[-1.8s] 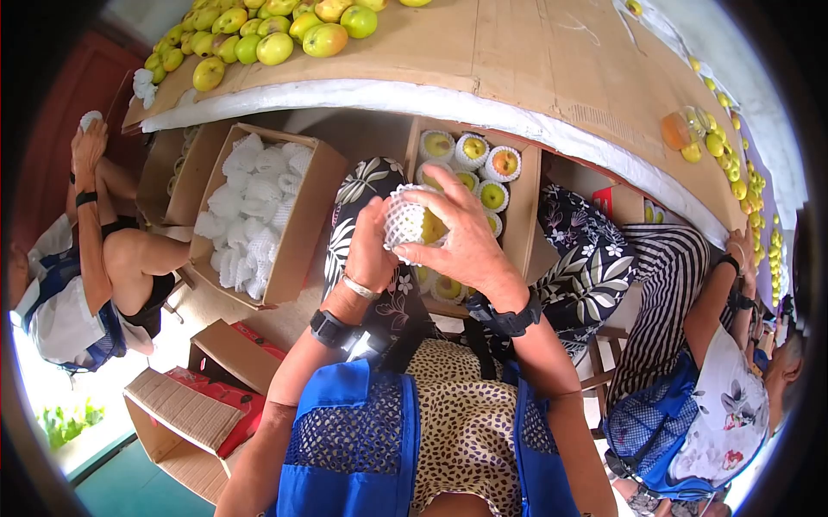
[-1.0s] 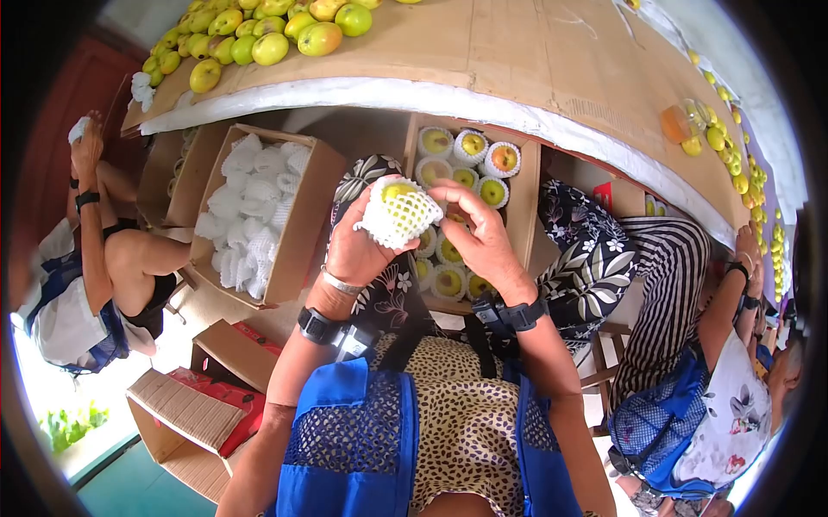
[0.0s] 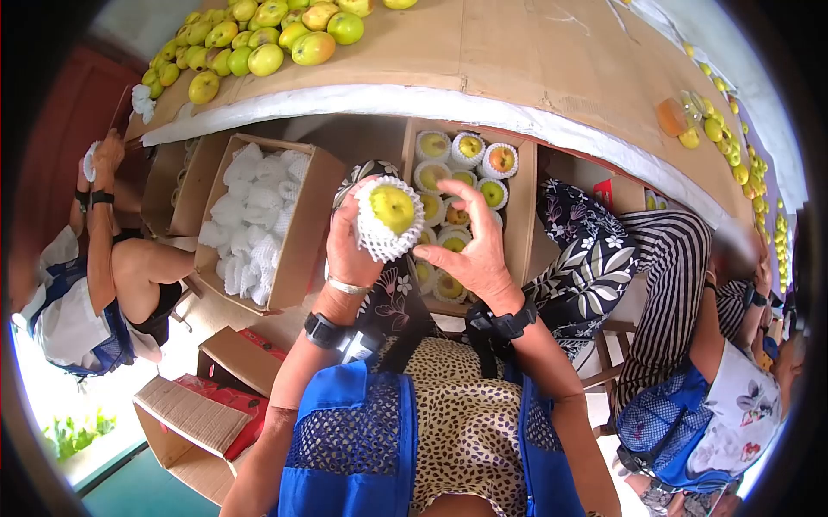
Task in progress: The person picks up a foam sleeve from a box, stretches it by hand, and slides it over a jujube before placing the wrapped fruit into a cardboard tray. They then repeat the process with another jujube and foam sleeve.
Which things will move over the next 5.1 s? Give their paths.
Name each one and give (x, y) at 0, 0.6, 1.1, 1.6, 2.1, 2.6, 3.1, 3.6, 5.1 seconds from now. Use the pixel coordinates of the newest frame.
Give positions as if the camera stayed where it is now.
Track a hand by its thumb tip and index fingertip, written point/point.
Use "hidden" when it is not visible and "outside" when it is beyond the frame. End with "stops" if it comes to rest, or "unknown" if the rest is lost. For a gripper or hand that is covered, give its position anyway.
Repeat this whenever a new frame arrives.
yellow-green jujube: (391, 211) (407, 220) (428, 227) (372, 255) (378, 219) (379, 231) (392, 253) (413, 234) (471, 186)
white foam net sleeve: (387, 225) (405, 226) (425, 231) (373, 261) (378, 224) (380, 232) (392, 256) (410, 237) (469, 186)
left hand: (351, 200)/(377, 179) (363, 210)/(397, 185) (374, 202)/(406, 187) (350, 218)/(388, 218) (344, 184)/(386, 176) (355, 195)/(376, 197) (376, 221)/(394, 226) (364, 205)/(397, 208) (375, 217)/(403, 214)
right hand: (416, 253)/(448, 184) (397, 275)/(430, 178) (407, 255)/(441, 180) (370, 283)/(358, 219) (389, 268)/(363, 171) (403, 227)/(394, 219) (406, 253)/(394, 236) (428, 226)/(418, 227) (470, 187)/(483, 190)

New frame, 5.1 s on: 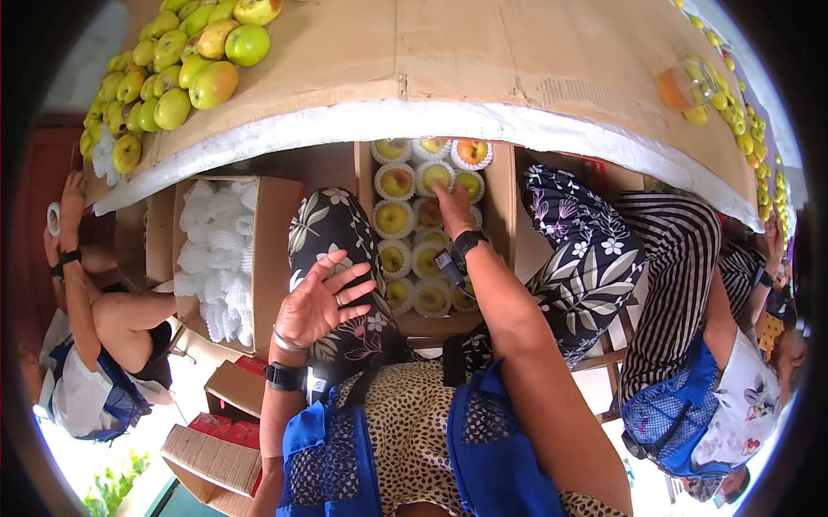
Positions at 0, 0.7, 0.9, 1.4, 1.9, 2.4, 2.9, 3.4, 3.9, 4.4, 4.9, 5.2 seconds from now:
white foam net sleeve: hidden hidden hidden hidden hidden hidden hidden hidden hidden (174, 291) (194, 278) (210, 294)
left hand: (311, 270)/(345, 253) (314, 270)/(347, 252) (314, 271)/(347, 253) (313, 270)/(343, 251) (285, 301)/(292, 280) (193, 369)/(194, 353) (189, 348)/(185, 334) (221, 328)/(215, 318) (245, 293)/(236, 273) (180, 294)/(160, 281) (161, 298)/(177, 268) (161, 309)/(168, 264)
right hand: (434, 183)/(452, 179) (437, 186)/(462, 177) (435, 189)/(461, 181) (434, 196)/(466, 185) (355, 288)/(379, 283) (379, 315)/(381, 302) (385, 290)/(383, 276) (370, 259)/(365, 251) (368, 265)/(364, 261) (322, 259)/(315, 241) (212, 247)/(205, 211) (226, 261)/(225, 254)

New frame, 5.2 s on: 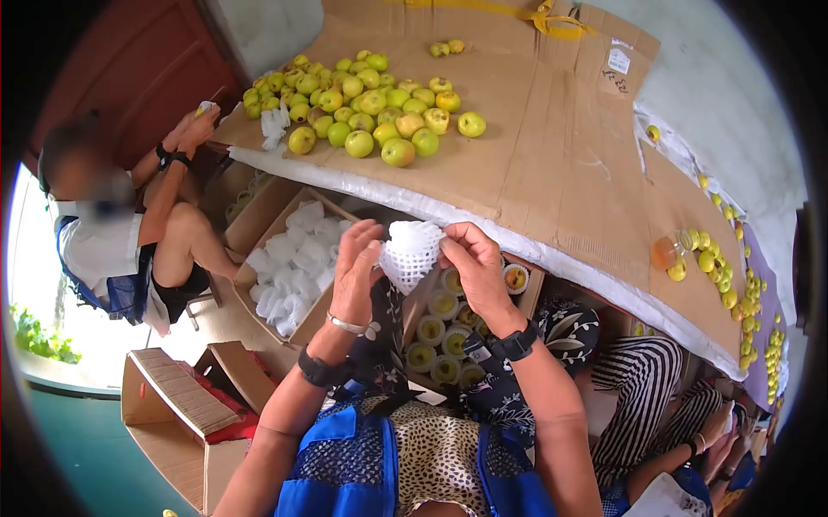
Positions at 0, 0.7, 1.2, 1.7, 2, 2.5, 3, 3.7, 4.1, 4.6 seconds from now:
white foam net sleeve: (410, 253) (422, 260) (477, 191) (498, 191) (492, 197) (496, 181) (479, 166) (482, 175) (475, 174) (487, 170)
left hand: (369, 241)/(375, 226) (398, 232)/(409, 224) (455, 167)/(466, 157) (503, 183)/(501, 174) (484, 191)/(493, 181) (482, 157)/(497, 153) (454, 159)/(467, 147) (464, 165)/(472, 152) (469, 166)/(464, 151) (481, 182)/(475, 169)
right hand: (443, 242)/(441, 240) (460, 249)/(453, 233) (496, 192)/(483, 187) (511, 187)/(511, 180) (509, 183)/(506, 173) (519, 174)/(510, 171) (510, 177)/(503, 175) (507, 171)/(505, 170) (509, 172)/(506, 172) (477, 174)/(488, 158)

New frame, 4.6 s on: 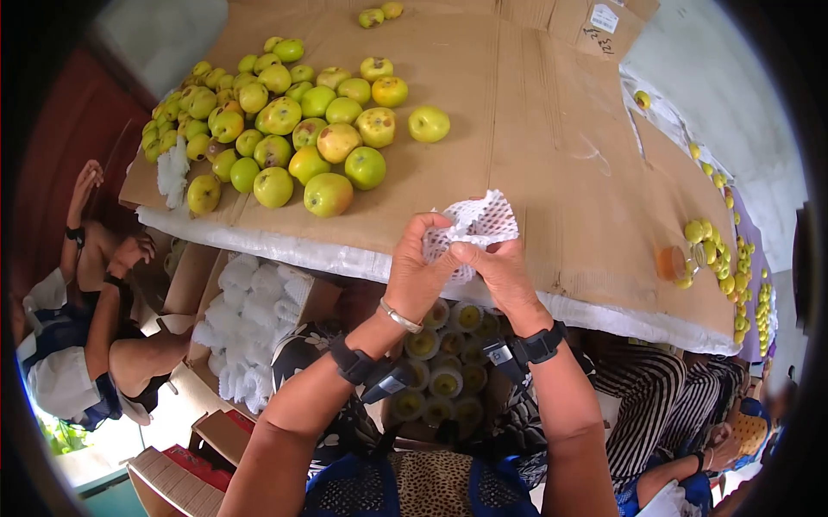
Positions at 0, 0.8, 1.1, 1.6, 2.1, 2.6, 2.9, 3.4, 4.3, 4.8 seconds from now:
white foam net sleeve: (471, 227) (474, 254) (465, 258) (492, 278) (495, 261) (481, 278) (474, 252) (389, 178) (388, 194) (441, 214)
yellow-green jujube: (428, 124) (428, 124) (428, 124) (428, 124) (428, 124) (428, 124) (428, 124) (428, 124) (509, 203) (536, 427)
left hand: (463, 249)/(451, 224) (452, 255)/(413, 201) (462, 262)/(465, 251) (497, 309)/(496, 288) (483, 303)/(483, 296) (486, 307)/(482, 283) (473, 283)/(472, 274) (388, 210)/(398, 212) (387, 207)/(393, 195) (435, 224)/(434, 208)
right hand: (457, 243)/(468, 201) (505, 209)/(467, 203) (501, 214)/(475, 190) (515, 223)/(504, 198) (521, 216)/(504, 196) (519, 215)/(496, 204) (508, 180)/(486, 176) (479, 115)/(470, 114) (483, 230)/(535, 163) (528, 466)/(549, 382)

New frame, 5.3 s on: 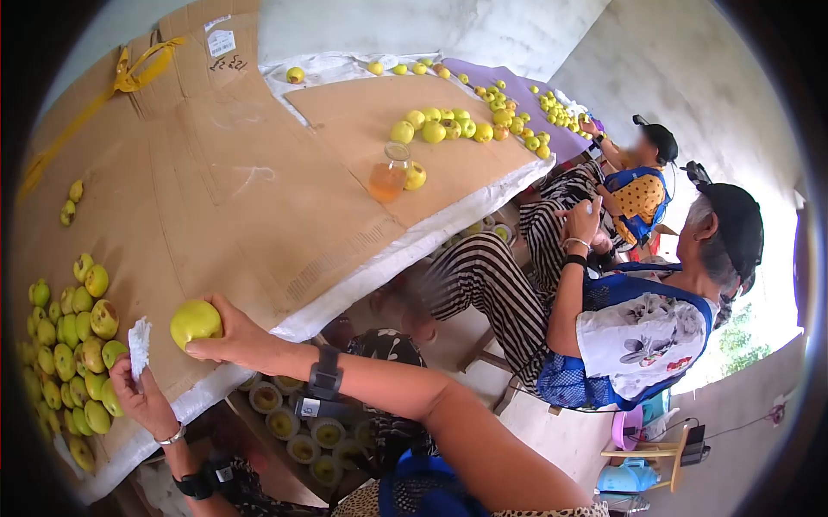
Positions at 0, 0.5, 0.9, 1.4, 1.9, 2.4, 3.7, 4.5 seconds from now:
white foam net sleeve: (138, 349) (162, 330) (172, 345) (192, 324) (208, 308) (214, 306) (165, 317) (157, 332)
yellow-green jujube: (195, 326) (198, 319) (206, 313) (205, 328) (198, 332) (197, 321) (167, 328) (156, 339)
left hand: (142, 369)/(134, 363) (167, 351)/(160, 344) (174, 350)/(167, 337) (164, 339)/(166, 320) (172, 345)/(162, 328) (179, 350)/(173, 339) (169, 344)/(150, 319) (171, 340)/(145, 323)
right hand: (191, 346)/(191, 316) (201, 313)/(186, 309) (209, 300)/(192, 306) (204, 332)/(199, 322) (198, 354)/(191, 318) (200, 353)/(200, 290) (189, 328)/(183, 299) (188, 362)/(178, 349)

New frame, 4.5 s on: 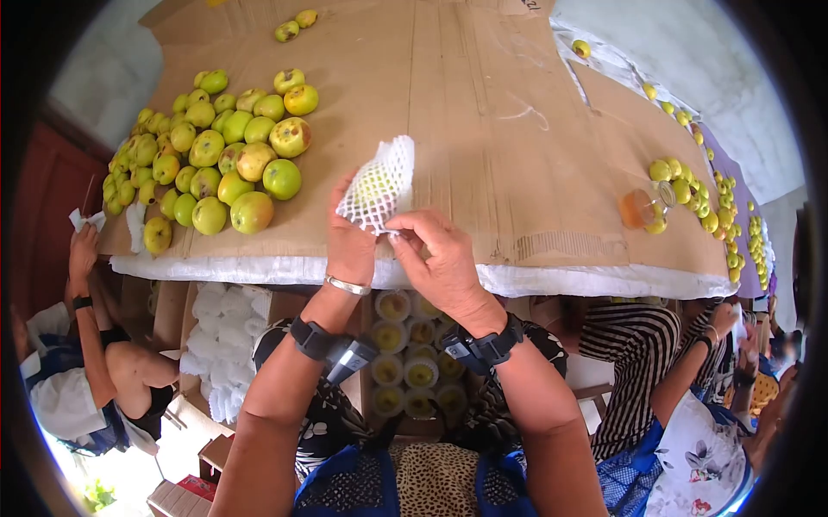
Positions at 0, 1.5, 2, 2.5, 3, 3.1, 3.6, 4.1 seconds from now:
white foam net sleeve: (378, 189) (419, 183) (427, 185) (379, 228) (388, 223) (384, 224) (371, 225) (379, 222)
yellow-green jujube: (373, 195) (419, 183) (423, 182) (374, 224) (382, 221) (378, 222) stops
left hand: (388, 207)/(359, 170) (413, 237)/(411, 229) (331, 206)/(341, 190) (337, 177)/(362, 164) (345, 186)/(375, 175) (338, 189)/(368, 178) (318, 193)/(347, 182) (331, 192)/(357, 175)
right hand: (397, 242)/(397, 222) (433, 219)/(428, 190) (443, 212)/(443, 176) (399, 249)/(393, 209) (413, 236)/(409, 207) (409, 246)/(400, 222) (403, 239)/(402, 214) (398, 236)/(392, 212)

